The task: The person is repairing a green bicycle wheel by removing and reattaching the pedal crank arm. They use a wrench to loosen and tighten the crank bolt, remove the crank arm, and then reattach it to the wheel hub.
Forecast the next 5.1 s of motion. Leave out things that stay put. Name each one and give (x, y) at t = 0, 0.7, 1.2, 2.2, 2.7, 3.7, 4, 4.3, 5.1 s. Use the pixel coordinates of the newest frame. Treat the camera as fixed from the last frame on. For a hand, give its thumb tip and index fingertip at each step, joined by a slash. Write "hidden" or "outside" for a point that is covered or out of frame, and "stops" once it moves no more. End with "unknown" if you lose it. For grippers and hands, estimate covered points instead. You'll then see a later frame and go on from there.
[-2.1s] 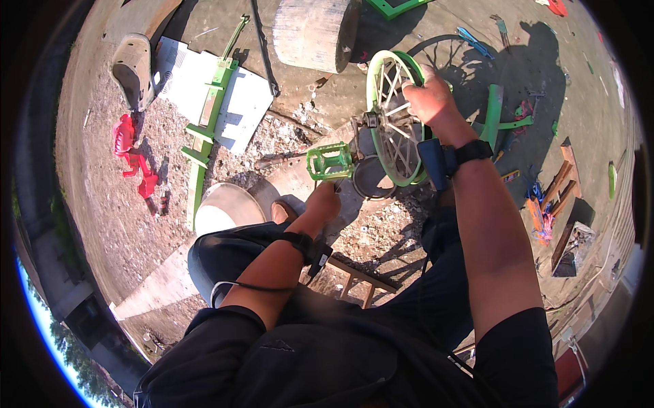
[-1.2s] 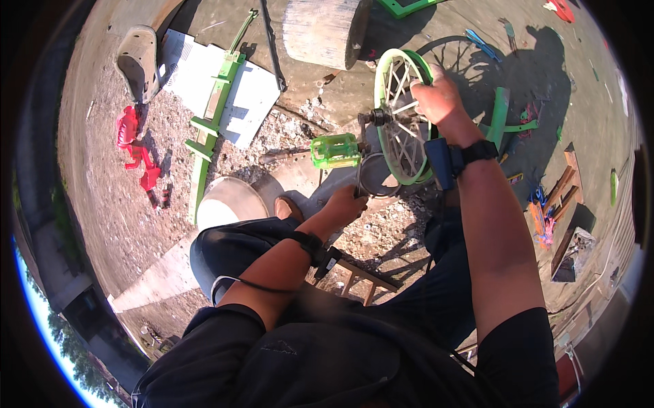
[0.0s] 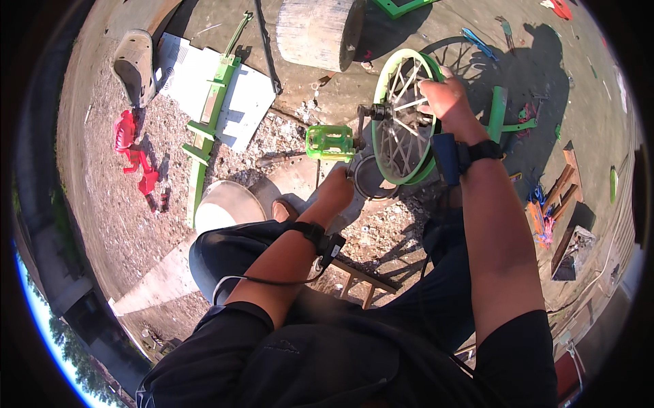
green spoked wheel with cranks and pedals: (406, 117) (407, 116) (409, 118) (385, 143) (378, 147) (331, 146) (324, 148) (329, 148) (314, 158)
metal wrench: (350, 168) (341, 173) (335, 176) (316, 122) (330, 164) (287, 150) (284, 149) (288, 155) (339, 191)
left hand: (353, 178)/(350, 175) (348, 170)/(343, 170) (333, 157)/(336, 159) (337, 154)/(329, 143) (347, 188)/(336, 177) (302, 177)/(296, 166) (300, 176)/(293, 165) (310, 183)/(296, 175) (324, 213)/(321, 208)
right hand: (418, 89)/(422, 80) (423, 83)/(424, 70) (419, 83)/(423, 76) (380, 154)/(371, 148) (349, 169)/(339, 159) (387, 169)/(402, 153) (377, 176)/(376, 150) (378, 180)/(384, 148) (362, 199)/(385, 165)

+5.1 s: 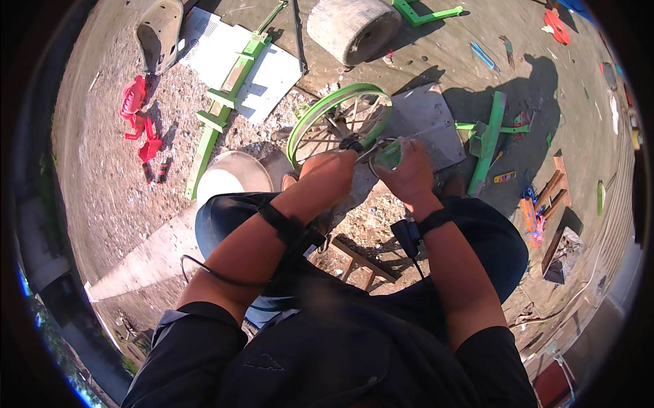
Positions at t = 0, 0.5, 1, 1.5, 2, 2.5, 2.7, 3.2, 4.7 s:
green spoked wheel with cranks and pedals: (339, 126) (321, 133) (323, 130) (321, 129) (317, 144) (315, 146) (313, 147) (315, 147) (315, 141)
metal wrench: (364, 154) (354, 156) (355, 152) (357, 150) (353, 161) (349, 164) (349, 164) (352, 164) (340, 136)
left hand: (348, 174)/(344, 171) (333, 172)/(332, 167) (331, 167)/(333, 162) (330, 162)/(329, 159) (341, 179)/(334, 179) (347, 179)/(336, 185) (346, 179)/(335, 186) (350, 177)/(338, 184) (337, 152)/(333, 162)
right hand: (381, 168)/(403, 139) (364, 171)/(385, 145) (364, 169)/(384, 142) (365, 170)/(379, 138) (366, 176)/(382, 141) (363, 174)/(375, 143) (364, 172)/(375, 143) (370, 169)/(379, 146) (365, 169)/(380, 143)

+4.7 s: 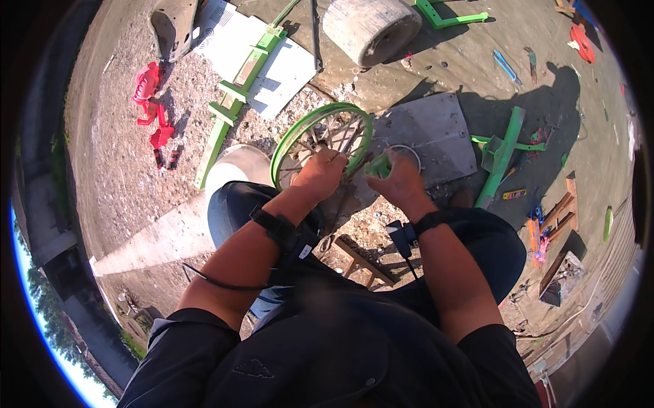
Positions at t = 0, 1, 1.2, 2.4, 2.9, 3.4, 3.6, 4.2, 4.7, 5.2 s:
green spoked wheel with cranks and pedals: (323, 145) (321, 147) (323, 150) (357, 141) (361, 143) (356, 142) (352, 142) (350, 138) (343, 138) (393, 137)
metal wrench: (348, 143) (364, 188) (366, 187) (357, 228) (338, 225) (328, 222) (326, 219) (362, 172) hidden hidden
left hand: (344, 159)/(340, 169) (325, 136)/(310, 119) (297, 139)/(281, 129) (360, 128)/(368, 111) (364, 129)/(376, 116) (338, 158)/(317, 138) (337, 182)/(319, 166) (327, 175)/(316, 182) (321, 166)/(314, 175) (355, 135)/(340, 138)
right hand: (371, 177)/(389, 151) (384, 161)/(383, 154) (384, 163)/(382, 156) (370, 201)/(366, 207) (355, 202)/(340, 203) (345, 199)/(336, 205) (344, 197)/(334, 201) (355, 176)/(353, 183) (368, 146)/(385, 149) (404, 138)/(419, 131)

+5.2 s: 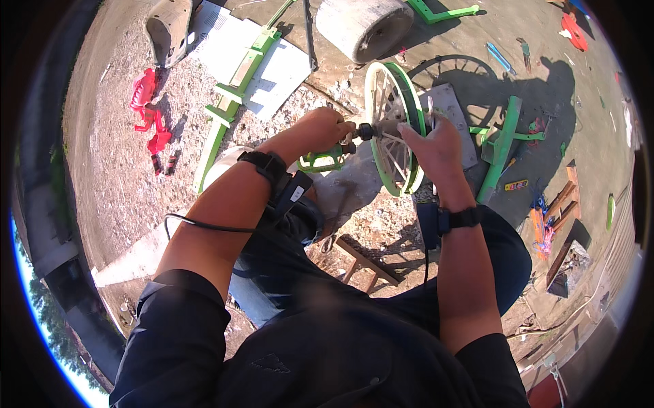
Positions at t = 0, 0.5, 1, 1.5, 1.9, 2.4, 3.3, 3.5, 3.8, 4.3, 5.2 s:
green spoked wheel with cranks and pedals: (393, 129) (410, 123) (407, 120) (407, 120) (411, 128) (412, 132) (412, 132) (412, 132) (414, 131) (412, 131) (416, 124)
metal wrench: hidden hidden (411, 140) (414, 153) (340, 154) (322, 139) (350, 150) (350, 148) (351, 150) (352, 143) (369, 130)
left hand: (354, 128)/(340, 133) (375, 122)/(370, 111) (417, 176)/(412, 155) (415, 169)/(409, 151) (327, 180)/(329, 175) (324, 170)/(329, 176) (346, 166)/(337, 165) (345, 162)/(338, 162) (352, 171)/(340, 169) (349, 160)/(345, 161) (365, 142)/(356, 150)
right hand: (404, 129)/(419, 122) (419, 111)/(433, 125) (414, 110)/(434, 119) (415, 110)/(430, 120) (426, 110)/(433, 124) (440, 121)/(440, 132) (436, 114)/(449, 122) (437, 115)/(447, 124) (441, 114)/(450, 121) (439, 114)/(456, 120) (447, 99)/(444, 98)

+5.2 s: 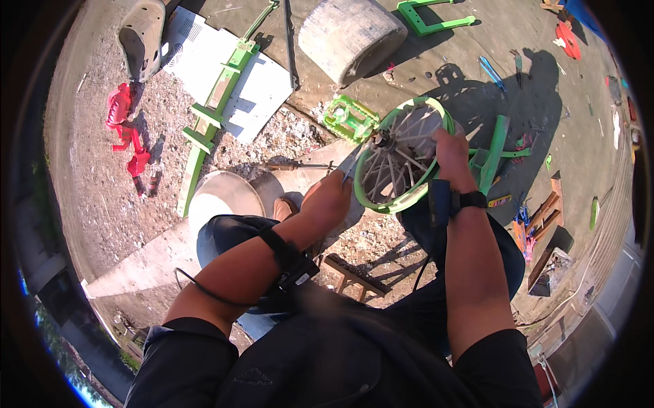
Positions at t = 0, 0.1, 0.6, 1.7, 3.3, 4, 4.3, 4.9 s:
metal wrench: (354, 165) (355, 159) (361, 135) (369, 128) (341, 131) (399, 113) stops
left hand: (350, 180)/(340, 186) (353, 173)/(343, 179) (359, 150)/(348, 156) (359, 137)/(358, 136) (328, 151)/(332, 128) (380, 113)/(378, 112) (400, 110)/(392, 109) (405, 103)/(397, 102)
right hand: (436, 129)/(432, 126) (437, 128)/(435, 127) (440, 114)/(436, 123) (460, 125)/(454, 132) (452, 115)/(454, 116) (435, 119)/(433, 119) stops

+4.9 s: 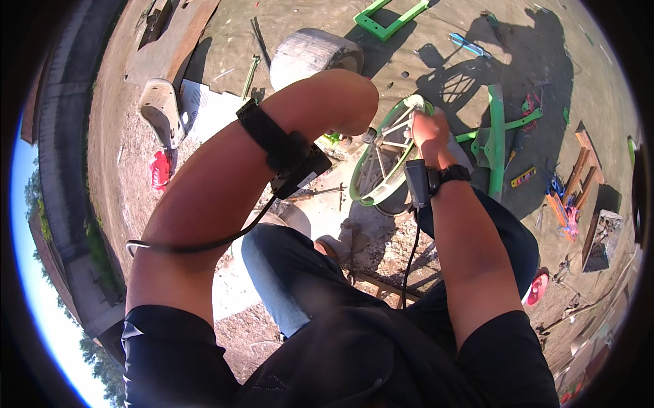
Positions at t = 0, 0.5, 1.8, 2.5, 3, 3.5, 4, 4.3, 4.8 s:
green spoked wheel with cranks and pedals: (390, 151) (389, 152) (393, 152) (397, 148) (396, 154) (388, 156) (399, 153) (402, 150) (405, 143)
metal wrench: (339, 130) (340, 129) (372, 74) (381, 154) (341, 181) (329, 170) (334, 166) (337, 165) (345, 150)
left hand: (341, 121)/(337, 122) (345, 114)/(336, 118) (383, 71)/(376, 78) (399, 147)/(385, 146) (358, 183)/(354, 176) (342, 185)/(336, 173) (340, 187)/(340, 183) (343, 188)/(345, 185) (345, 170)/(344, 161)
right hand: (414, 114)/(415, 117) (412, 114)/(412, 119) (410, 123)/(441, 122) (426, 129)/(430, 130) (426, 136)/(430, 141) (429, 138)/(429, 144) (436, 135)/(434, 134) (436, 130)/(435, 128) (444, 112)/(447, 115)

